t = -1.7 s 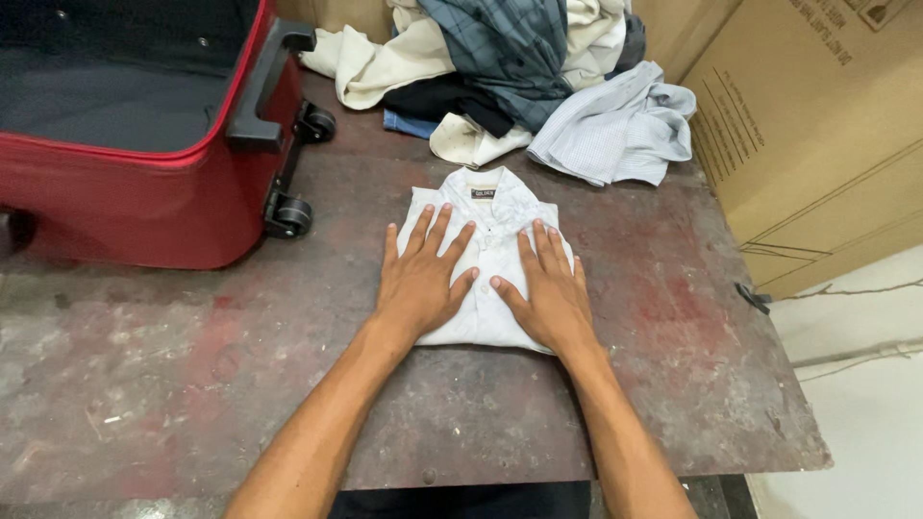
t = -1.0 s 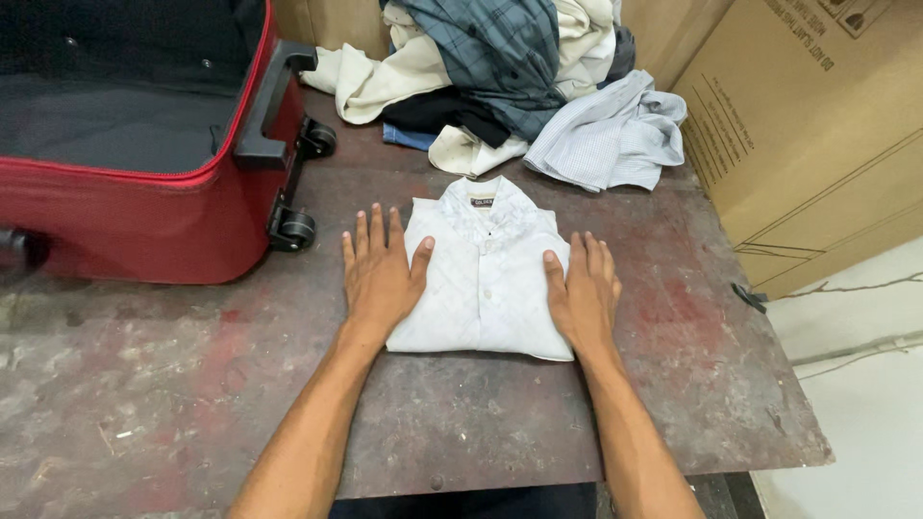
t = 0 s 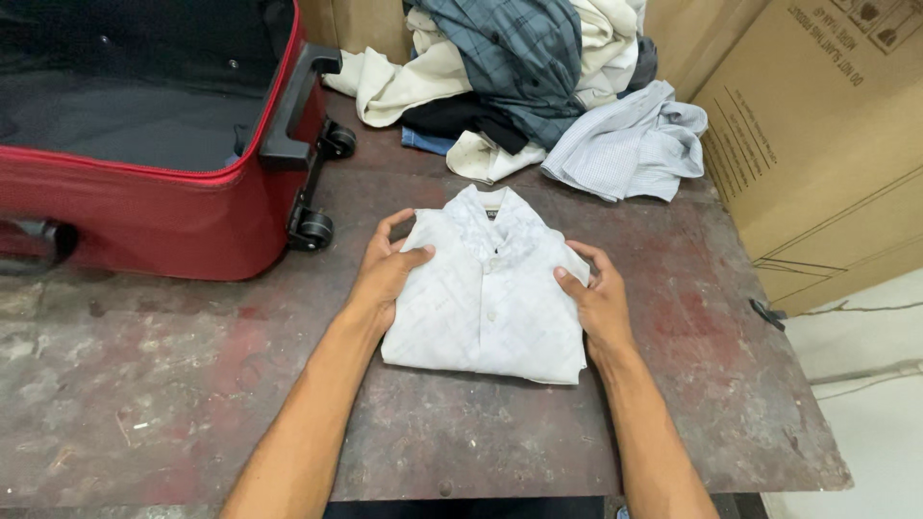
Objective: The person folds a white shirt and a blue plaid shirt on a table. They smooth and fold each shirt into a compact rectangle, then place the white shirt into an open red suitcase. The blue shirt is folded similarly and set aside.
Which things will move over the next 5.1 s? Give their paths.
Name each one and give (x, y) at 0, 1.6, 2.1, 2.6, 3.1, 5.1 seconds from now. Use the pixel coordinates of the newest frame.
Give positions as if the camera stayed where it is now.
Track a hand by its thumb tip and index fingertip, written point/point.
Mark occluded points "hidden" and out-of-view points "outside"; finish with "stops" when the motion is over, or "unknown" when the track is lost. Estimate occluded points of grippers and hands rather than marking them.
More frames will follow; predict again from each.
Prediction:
white collared shirt: (487, 291) (177, 100) (175, 80) (183, 89) (194, 120) (179, 96)
right hand: (556, 268)/(564, 244) (335, 66)/(349, 49) (395, 213)/(400, 185) (396, 213)/(401, 186) (399, 213)/(404, 185) (403, 213)/(412, 185)

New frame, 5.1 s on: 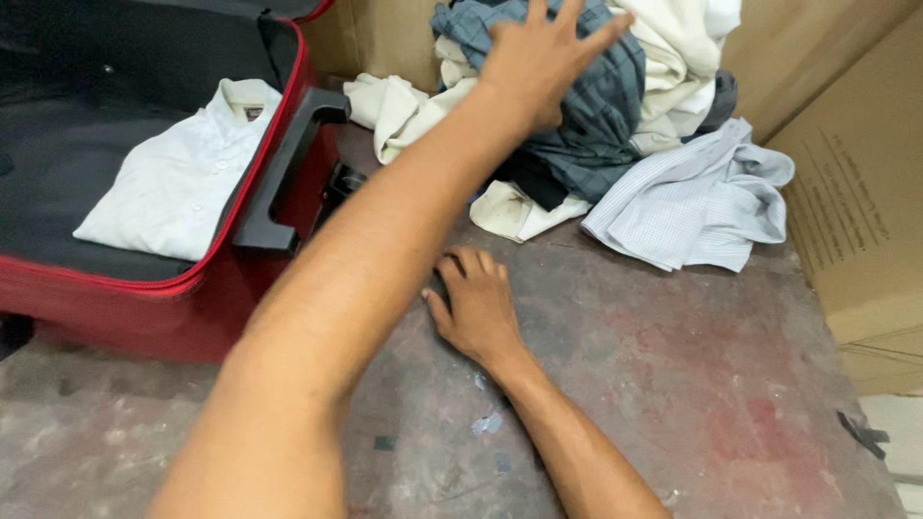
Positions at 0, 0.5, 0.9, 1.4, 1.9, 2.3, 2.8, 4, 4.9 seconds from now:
blue plaid shirt: (594, 104) (562, 167) (529, 232) (474, 342) (497, 360) (553, 403) (444, 336) (643, 255) (544, 400)
right hand: (424, 294)/(437, 261) (432, 296)/(443, 267) (447, 290)/(455, 251) (819, 403)/(845, 267) (599, 354)/(617, 335) (590, 329)/(552, 283) (693, 287)/(688, 268) outside (723, 503)/(695, 453)

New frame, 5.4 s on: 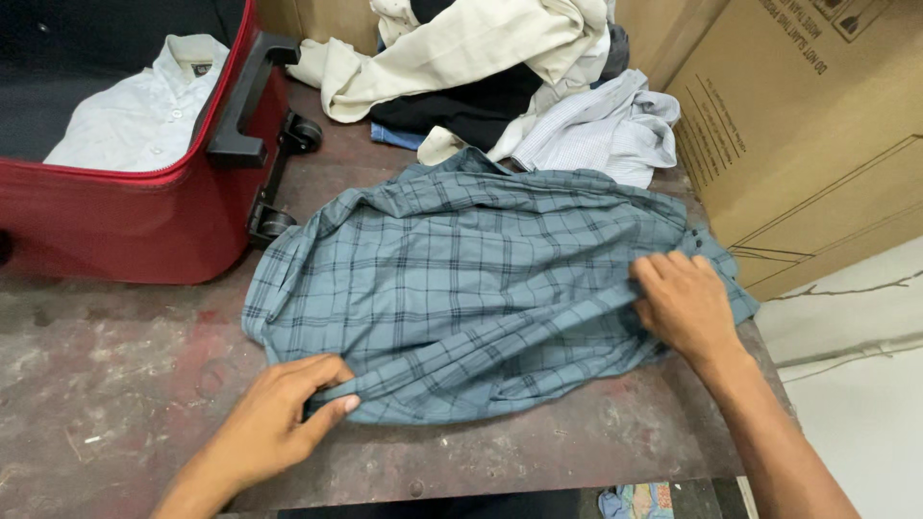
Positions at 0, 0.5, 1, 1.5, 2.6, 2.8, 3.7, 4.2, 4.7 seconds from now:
blue plaid shirt: (490, 288) (479, 293) (482, 292) (487, 286) (490, 286) (496, 293) (491, 298) (500, 307) (501, 314)
left hand: (356, 402)/(346, 388) (387, 402)/(370, 358) (356, 353)/(354, 342) (340, 336)/(335, 327) (345, 332)/(332, 330) (342, 342)/(327, 351) (328, 341)/(324, 365) (344, 331)/(322, 337) (451, 461)/(478, 430)
right hand: (649, 300)/(644, 279) (695, 288)/(710, 276) (681, 337)/(670, 294) (703, 325)/(718, 319) (721, 347)/(716, 334) (755, 404)/(746, 393) (707, 300)/(710, 288) (764, 354)/(754, 329) (752, 356)/(743, 330)

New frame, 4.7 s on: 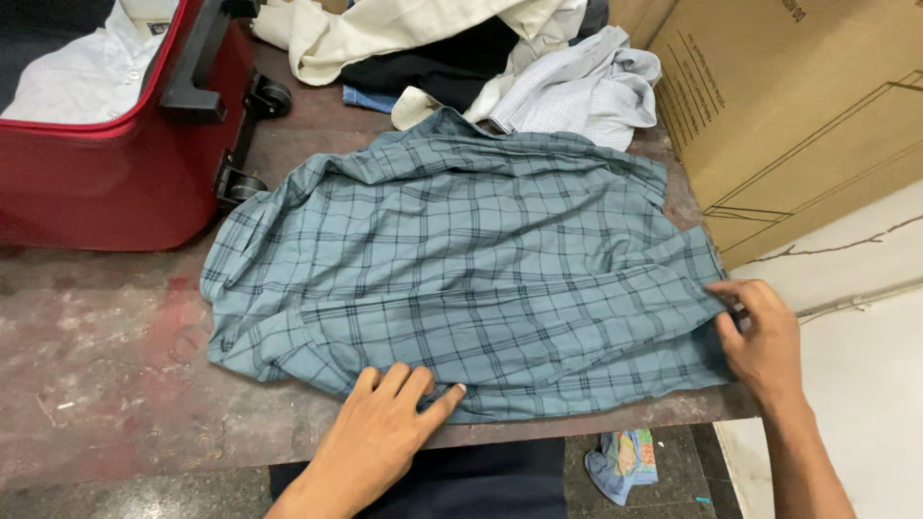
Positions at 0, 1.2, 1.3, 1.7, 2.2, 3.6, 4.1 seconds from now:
blue plaid shirt: (469, 274) (469, 285) (468, 286) (468, 288) (466, 281) (482, 259) (481, 245)
left hand: (419, 420)/(447, 389) (415, 481)/(420, 457) (414, 481)/(420, 457) (433, 423)/(416, 416) (429, 395)/(420, 319) (391, 192)/(369, 158) (375, 169)/(360, 146)
right hand: (721, 314)/(713, 288) (803, 359)/(782, 346) (799, 368)/(777, 357) (759, 375)/(738, 351) (645, 340)/(642, 292) (658, 130)/(655, 133) (674, 58)/(673, 62)

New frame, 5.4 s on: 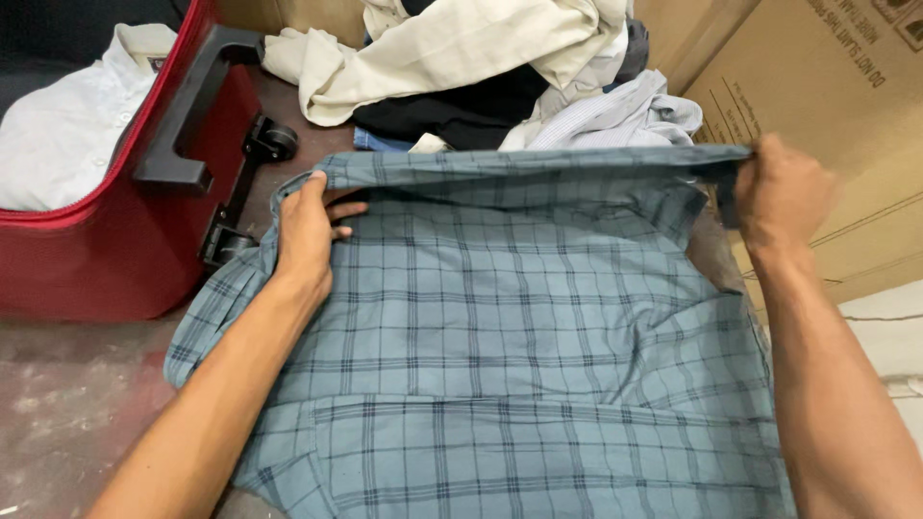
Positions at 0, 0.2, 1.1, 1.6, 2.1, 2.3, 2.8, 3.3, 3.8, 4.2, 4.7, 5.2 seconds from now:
blue plaid shirt: (490, 332) (491, 328) (496, 339) (494, 331) (499, 326) (504, 328) (499, 374) (493, 389) (492, 390) (485, 393) stops
left hand: (315, 176)/(345, 186) (322, 193)/(341, 201) (443, 198)/(457, 174) (432, 158)/(422, 142) (434, 151)/(416, 131) (429, 139)/(418, 112) (405, 250)/(414, 241) (390, 317)/(399, 308) (400, 371)/(408, 356) (371, 283)/(359, 243) (374, 303)/(332, 235) (414, 315)/(411, 262)
right hand: (756, 162)/(755, 161) (734, 208)/(728, 186) (669, 229)/(682, 220) (665, 210)/(668, 192) (721, 179)/(734, 178) (713, 194)/(734, 182) (742, 276)/(735, 260) (743, 331)/(736, 317) (739, 363)/(738, 345) (725, 338)/(718, 325) (621, 339)/(634, 282) (612, 338)/(614, 287)

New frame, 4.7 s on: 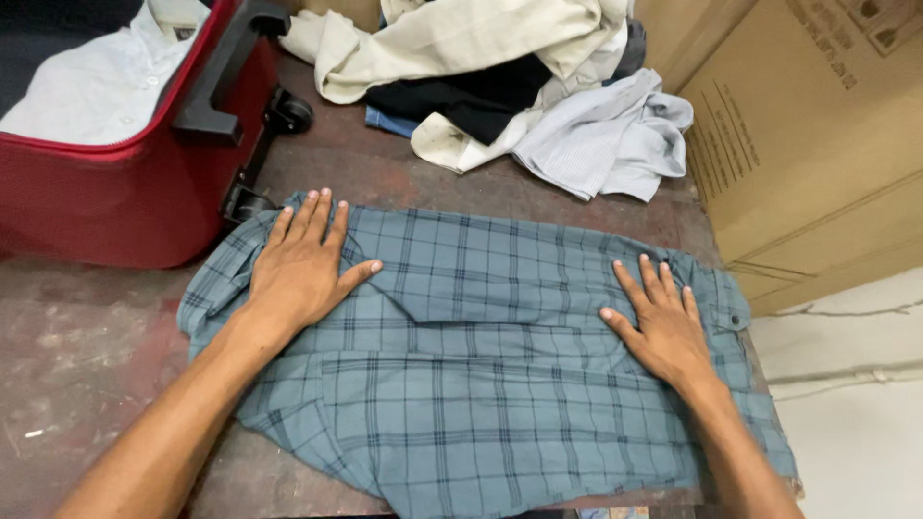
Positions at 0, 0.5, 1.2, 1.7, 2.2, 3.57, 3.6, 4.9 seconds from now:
blue plaid shirt: (476, 353) (476, 353) (476, 353) (449, 309) (458, 308) (463, 295) (462, 297) (478, 312)
left hand: (375, 268)/(338, 204) (412, 280)/(410, 233) (405, 259)/(406, 208) (391, 478)/(417, 442) (381, 460)/(398, 441) (357, 321)/(325, 318) (355, 323)/(321, 321) (235, 349)/(241, 328)
right hand: (600, 314)/(614, 263) (592, 313)/(596, 267) (599, 297)/(609, 243) (723, 428)/(707, 391) (745, 417)/(738, 395) (627, 356)/(624, 312) (624, 356)/(620, 311) (644, 368)/(639, 320)

